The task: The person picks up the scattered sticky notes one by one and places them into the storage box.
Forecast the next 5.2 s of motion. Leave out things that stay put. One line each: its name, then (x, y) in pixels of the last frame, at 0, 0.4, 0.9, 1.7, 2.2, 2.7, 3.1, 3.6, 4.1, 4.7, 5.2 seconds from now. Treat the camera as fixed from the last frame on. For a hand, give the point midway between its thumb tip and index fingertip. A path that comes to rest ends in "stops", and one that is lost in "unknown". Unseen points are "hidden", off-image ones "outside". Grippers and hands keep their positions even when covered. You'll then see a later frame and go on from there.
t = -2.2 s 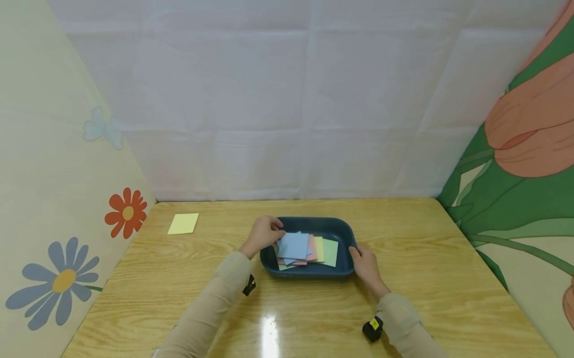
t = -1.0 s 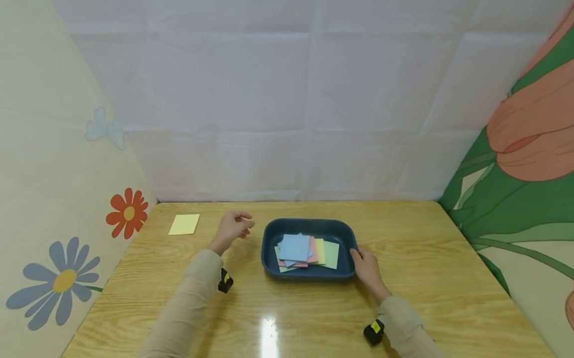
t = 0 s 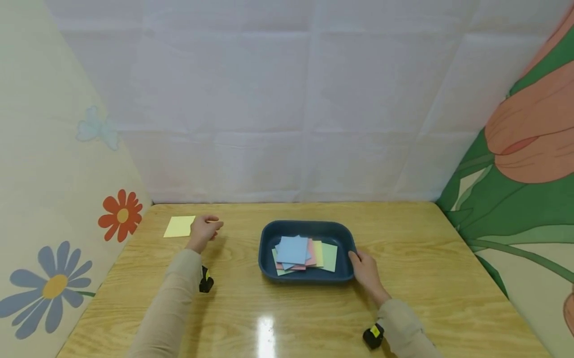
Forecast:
yellow sticky note pad: (179, 227) (179, 227) (179, 227) (179, 227) (180, 225) (180, 225) (180, 223) (183, 226) (189, 226) (193, 224) (198, 223)
left hand: (220, 222) (209, 222) (189, 222) (180, 227) (179, 233) (178, 233) (177, 231) (179, 233) (176, 233) (178, 228) (185, 227)

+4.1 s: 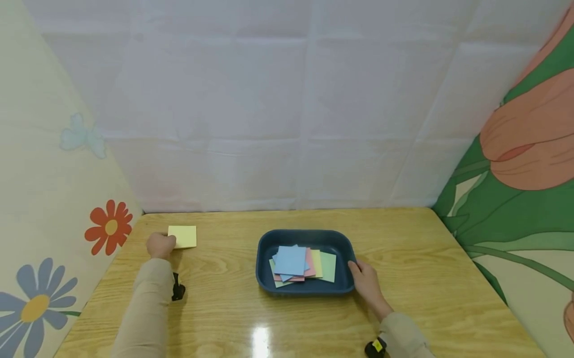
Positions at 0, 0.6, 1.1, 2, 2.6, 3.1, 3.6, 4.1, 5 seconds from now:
yellow sticky note pad: (182, 237) (186, 235) (192, 233) (200, 231) (203, 233) (208, 234) (220, 232) (236, 233) (259, 236)
left hand: (169, 244) (171, 238) (178, 237) (187, 234) (189, 236) (194, 235) (206, 234) (223, 234) (247, 235)

